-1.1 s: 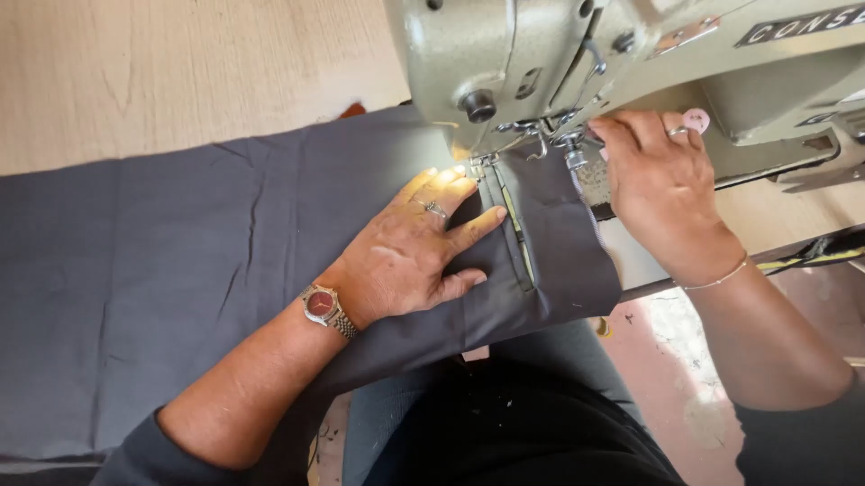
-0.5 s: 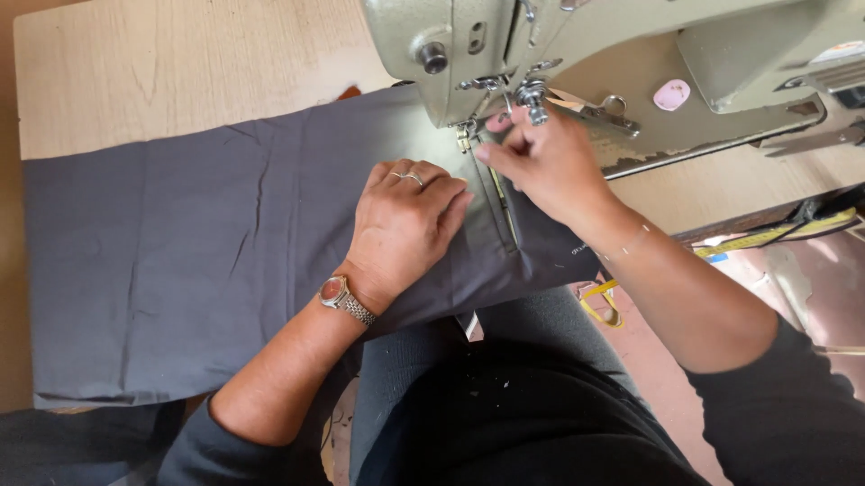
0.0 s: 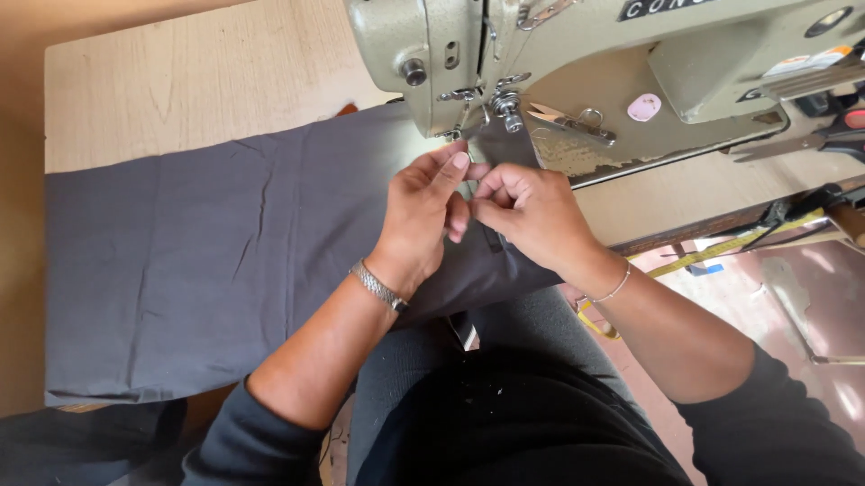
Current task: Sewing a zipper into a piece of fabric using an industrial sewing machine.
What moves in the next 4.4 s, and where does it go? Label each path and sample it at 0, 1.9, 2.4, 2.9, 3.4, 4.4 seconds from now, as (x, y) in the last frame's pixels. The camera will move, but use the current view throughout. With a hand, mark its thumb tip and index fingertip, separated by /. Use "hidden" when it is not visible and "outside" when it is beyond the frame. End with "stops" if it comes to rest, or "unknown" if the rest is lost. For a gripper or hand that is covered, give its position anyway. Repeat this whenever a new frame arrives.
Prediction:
left hand: (462, 158)/(466, 152) (504, 361)/(474, 388) (449, 154)/(424, 165) (446, 149)/(425, 165) stops
right hand: (474, 206)/(481, 204) (641, 384)/(615, 364) (474, 148)/(539, 152) (469, 143)/(527, 150) (470, 138)/(521, 149) (473, 132)/(510, 144)

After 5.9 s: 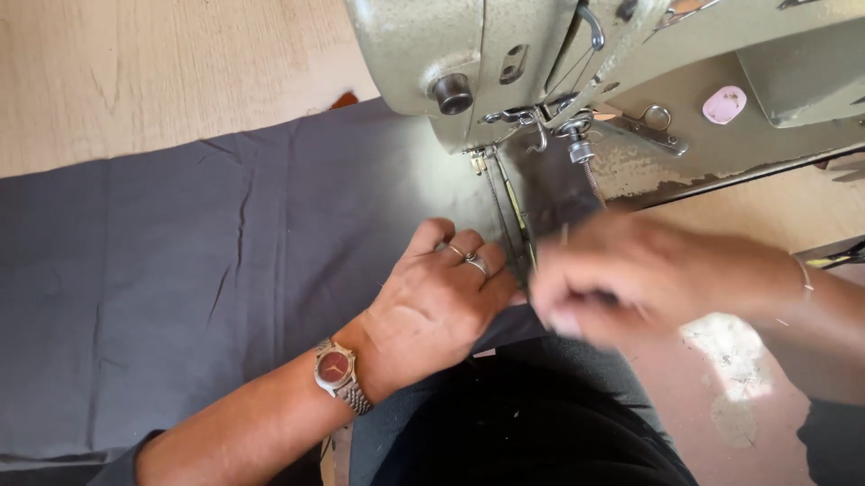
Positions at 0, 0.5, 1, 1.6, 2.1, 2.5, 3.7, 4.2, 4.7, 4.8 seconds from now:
grey fabric piece with zipper: (277, 277) (300, 277) (281, 264) (270, 263) (269, 261) (269, 259) (276, 257) (274, 256) (272, 260) (272, 264)
left hand: (529, 286)/(490, 290) (373, 107)/(378, 116) (496, 269)/(492, 180) (483, 277)/(486, 192) (480, 275)/(487, 194) (479, 273)/(486, 190) (490, 263)/(494, 185) (489, 261)/(492, 183) (483, 268)/(494, 193) (483, 272)/(494, 201)
right hand: (552, 303)/(565, 319) (503, 238)/(490, 182) (511, 224)/(501, 174) (509, 243)/(503, 178) (515, 241)/(499, 168) (514, 237)/(499, 165) unknown

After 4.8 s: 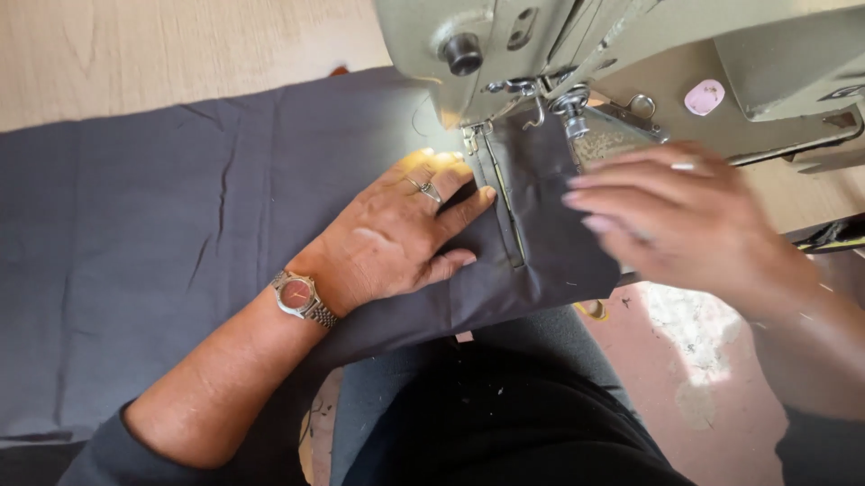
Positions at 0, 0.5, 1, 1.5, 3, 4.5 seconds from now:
grey fabric piece with zipper: (264, 240) (263, 244) (258, 234) (255, 224) (251, 204) (247, 206)
left hand: (475, 255)/(487, 185) (464, 273)/(475, 202) (462, 302)/(485, 207) (457, 287)/(480, 193) (453, 262)/(477, 170) (465, 317)/(482, 216)
right hand: (598, 207)/(583, 196) (506, 245)/(503, 211) (507, 249)/(503, 216) (502, 235)/(496, 200) (504, 210)/(493, 173) (513, 257)/(502, 223)

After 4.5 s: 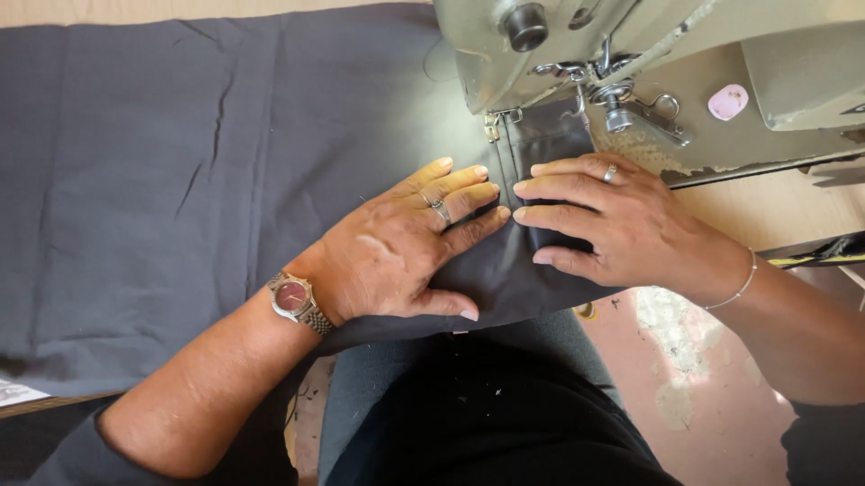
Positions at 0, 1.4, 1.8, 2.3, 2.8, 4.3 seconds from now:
grey fabric piece with zipper: (257, 182) (259, 157) (256, 147) (255, 138) (253, 130) (256, 123)
left hand: (477, 312)/(502, 209) (471, 276)/(495, 179) (470, 266)/(493, 167) (465, 256)/(492, 162) (462, 247)/(490, 155) (478, 239)/(487, 154)
right hand: (531, 254)/(521, 218) (527, 211)/(516, 185) (527, 206)/(515, 170) (525, 198)/(514, 166) (526, 194)/(513, 159) (517, 178)/(513, 150)

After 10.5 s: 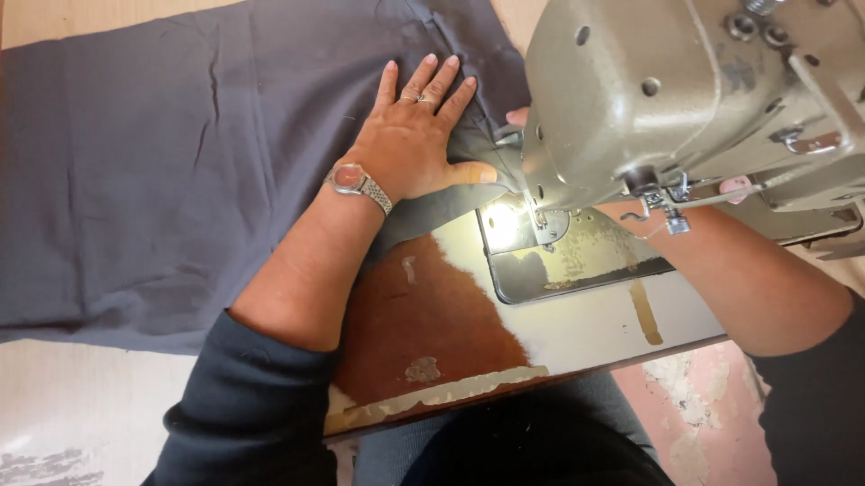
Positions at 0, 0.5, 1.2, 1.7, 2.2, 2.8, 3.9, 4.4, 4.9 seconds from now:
grey fabric piece with zipper: (259, 162) (254, 165) (261, 171) (243, 164) (243, 295) (257, 330) (264, 334) (266, 349) (262, 346)
metal thread snips with finger ring: (511, 138) (497, 112) hidden hidden (644, 269) (459, 349) (385, 245) (467, 270) (405, 235)
left hand: (498, 175)/(473, 79) (499, 183)/(463, 72) (462, 122)/(470, 116) (430, 72)/(420, 85) (402, 431)/(412, 300) (344, 248)/(365, 239) (336, 236)/(348, 254) (295, 217)/(312, 206) (343, 233)/(347, 256)
right hand: (550, 140)/(518, 121) (552, 122)/(554, 105) (692, 167)/(665, 153) (486, 110)/(490, 97) (613, 257)/(614, 260) (437, 352)/(430, 328) (382, 244)/(404, 232) (463, 277)/(468, 257) (401, 242)/(414, 223)

